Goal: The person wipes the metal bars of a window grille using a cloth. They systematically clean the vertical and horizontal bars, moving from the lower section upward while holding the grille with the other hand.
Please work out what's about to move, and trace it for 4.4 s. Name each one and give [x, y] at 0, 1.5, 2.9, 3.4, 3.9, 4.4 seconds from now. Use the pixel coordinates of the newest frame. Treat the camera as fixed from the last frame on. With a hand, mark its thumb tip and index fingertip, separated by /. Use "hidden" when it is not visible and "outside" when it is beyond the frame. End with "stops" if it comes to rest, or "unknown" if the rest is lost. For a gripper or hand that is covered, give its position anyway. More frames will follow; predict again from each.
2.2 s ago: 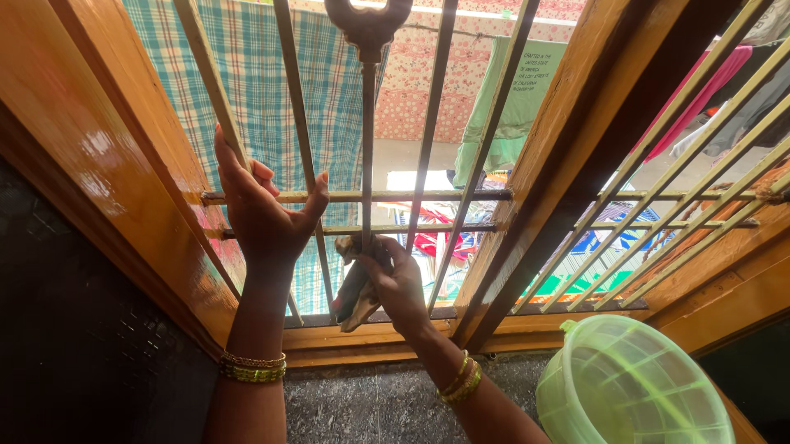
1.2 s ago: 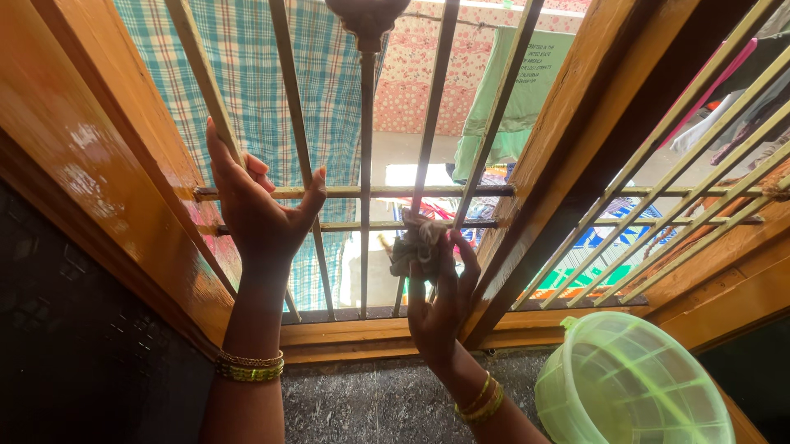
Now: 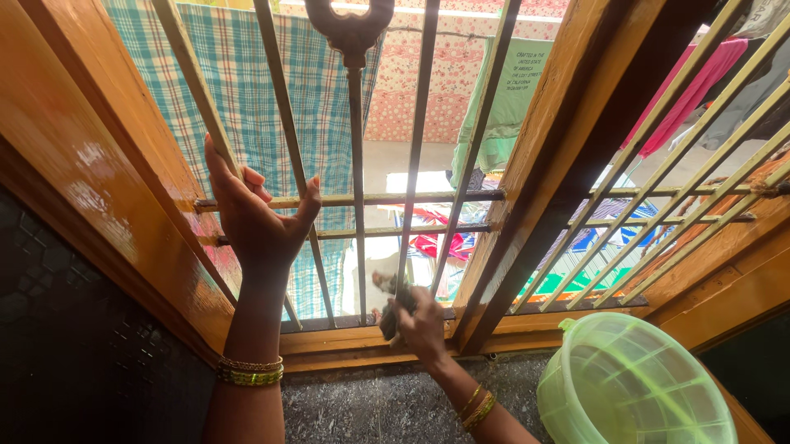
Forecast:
grey-green cleaning cloth: [395, 306] [395, 290] [392, 336] [398, 276] [383, 329] [400, 326]
right hand: [393, 298]/[395, 300] [400, 269]/[388, 267] [399, 323]/[394, 308] [417, 262]/[409, 245] [393, 317]/[393, 294] [416, 332]/[420, 306]

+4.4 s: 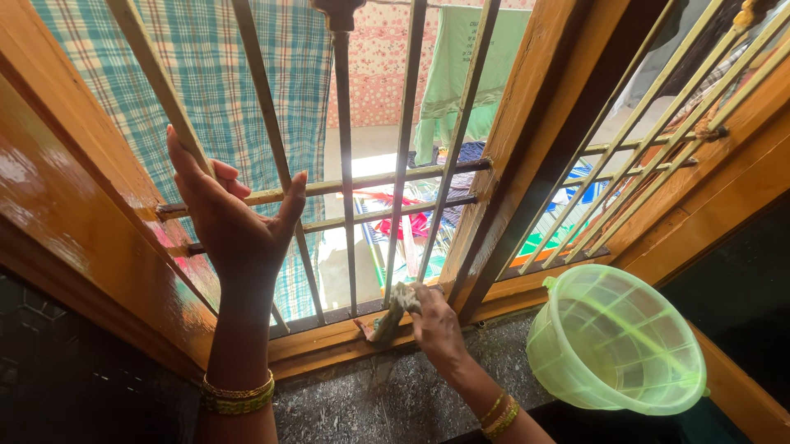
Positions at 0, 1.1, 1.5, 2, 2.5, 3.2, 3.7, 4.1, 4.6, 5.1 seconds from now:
grey-green cleaning cloth: [395, 311] [415, 266] [411, 268] [419, 242] [424, 243] [414, 283] [412, 296] [423, 269] [434, 250] [423, 244]
left hand: [302, 173]/[171, 142] [294, 175]/[161, 134] [298, 175]/[169, 139] [298, 178]/[169, 134] [296, 174]/[170, 143] [299, 175]/[177, 145] [300, 172]/[178, 141] [300, 179]/[176, 145] [299, 176]/[179, 156] [300, 182]/[180, 162]
right hand: [412, 313]/[412, 288] [423, 255]/[437, 231] [416, 268]/[419, 247] [435, 222]/[428, 230] [443, 219]/[429, 231] [434, 258]/[419, 270] [425, 273]/[412, 282] [440, 244]/[426, 261] [441, 214]/[434, 237] [429, 222]/[428, 227]

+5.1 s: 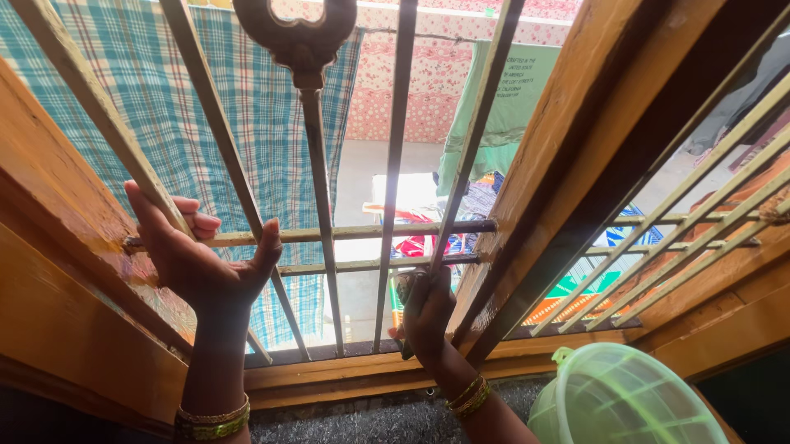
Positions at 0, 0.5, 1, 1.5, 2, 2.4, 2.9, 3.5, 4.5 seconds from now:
grey-green cleaning cloth: [412, 296] [405, 318] [399, 334] [398, 342] [410, 298] [407, 315] [402, 343] [433, 345] [406, 356]
left hand: [271, 223]/[133, 197] [269, 220]/[131, 194] [269, 219]/[132, 195] [271, 223]/[146, 207] [406, 333]/[379, 304] [394, 314]/[390, 301] [401, 313]/[392, 309] [402, 320]/[391, 312] [404, 341]/[402, 322]
right hand: [422, 272]/[421, 277] [413, 301]/[411, 299] [405, 322]/[407, 315] [400, 324]/[398, 321] [425, 269]/[413, 276] [419, 299]/[407, 306] [395, 340]/[404, 320] [442, 348]/[441, 330] [406, 367]/[406, 356]

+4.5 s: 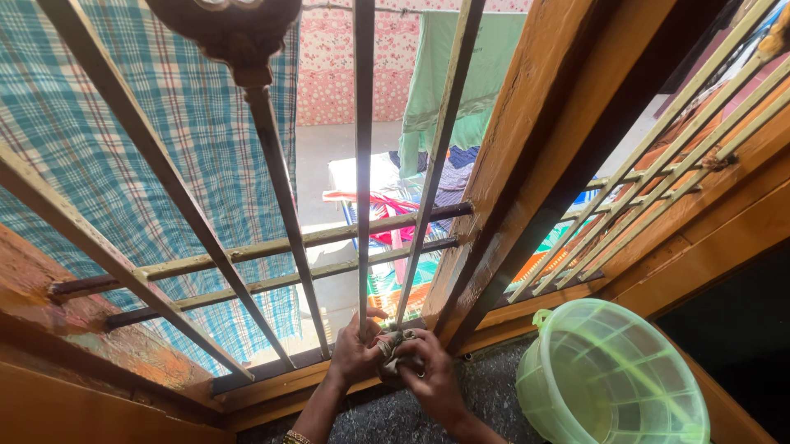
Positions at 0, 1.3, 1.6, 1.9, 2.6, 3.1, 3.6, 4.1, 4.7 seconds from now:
grey-green cleaning cloth: [395, 354] [406, 327] [408, 329] [407, 327] [409, 328] [409, 329] [408, 326] stops
left hand: [390, 337]/[384, 318] [387, 331]/[385, 324] [387, 330]/[385, 325] [388, 331]/[386, 325] [387, 331]/[387, 326] [386, 333]/[386, 326] [386, 330]/[387, 326] [385, 330]/[386, 325] [373, 327]/[372, 319]
right hand: [397, 365]/[395, 354] [413, 337]/[403, 318] [418, 350]/[402, 323] [408, 334]/[398, 323] [417, 345]/[407, 324] [416, 349]/[405, 322] [414, 341]/[405, 317] stops

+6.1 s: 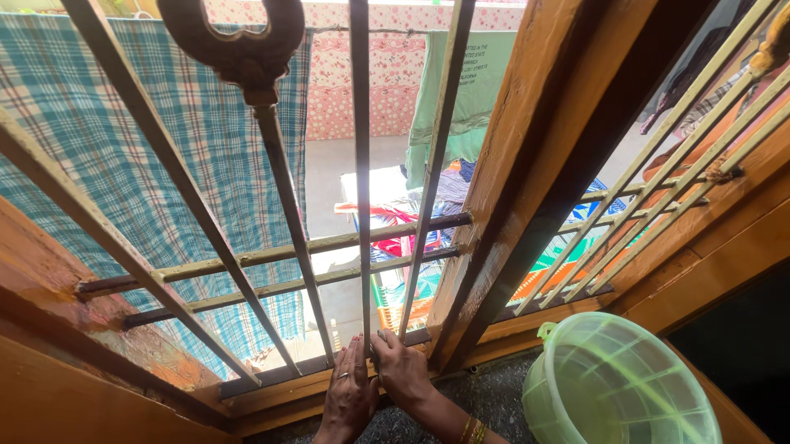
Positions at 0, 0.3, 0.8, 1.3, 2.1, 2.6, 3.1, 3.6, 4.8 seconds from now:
left hand: [380, 379]/[355, 342] [373, 388]/[360, 354] [374, 398]/[368, 366] [373, 403]/[366, 371] stops
right hand: [376, 350]/[375, 336] [389, 365]/[381, 343] [393, 363]/[383, 340] [401, 374]/[384, 346] [391, 364]/[384, 342] [395, 359]/[386, 343] [393, 358]/[385, 339] [393, 369]/[383, 344] [393, 368]/[381, 346]

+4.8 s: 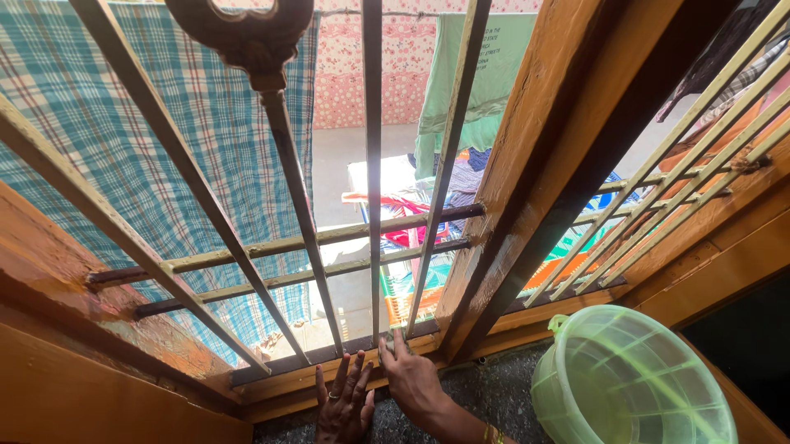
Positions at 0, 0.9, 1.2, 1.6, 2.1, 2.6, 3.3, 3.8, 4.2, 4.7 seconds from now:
grey-green cleaning cloth: [389, 343] [354, 339] [356, 344] [354, 338] [356, 340] [360, 353] [360, 347] [365, 375] [367, 397] [395, 389]
left hand: [373, 395]/[369, 364] [372, 397]/[367, 369] [372, 394]/[367, 374] [367, 392]/[364, 369] [367, 392]/[363, 369] [373, 393]/[361, 372] [368, 395]/[361, 373] [368, 393]/[359, 374] [374, 404]/[355, 380] [368, 412]/[355, 396]
right hand: [397, 359]/[385, 337] [354, 358]/[356, 340] [362, 364]/[359, 345] [355, 354]/[357, 335] [351, 353]/[355, 331] [358, 370]/[351, 347] [361, 367]/[354, 339] [367, 392]/[355, 368] [380, 404]/[366, 376] [407, 388]/[403, 369]

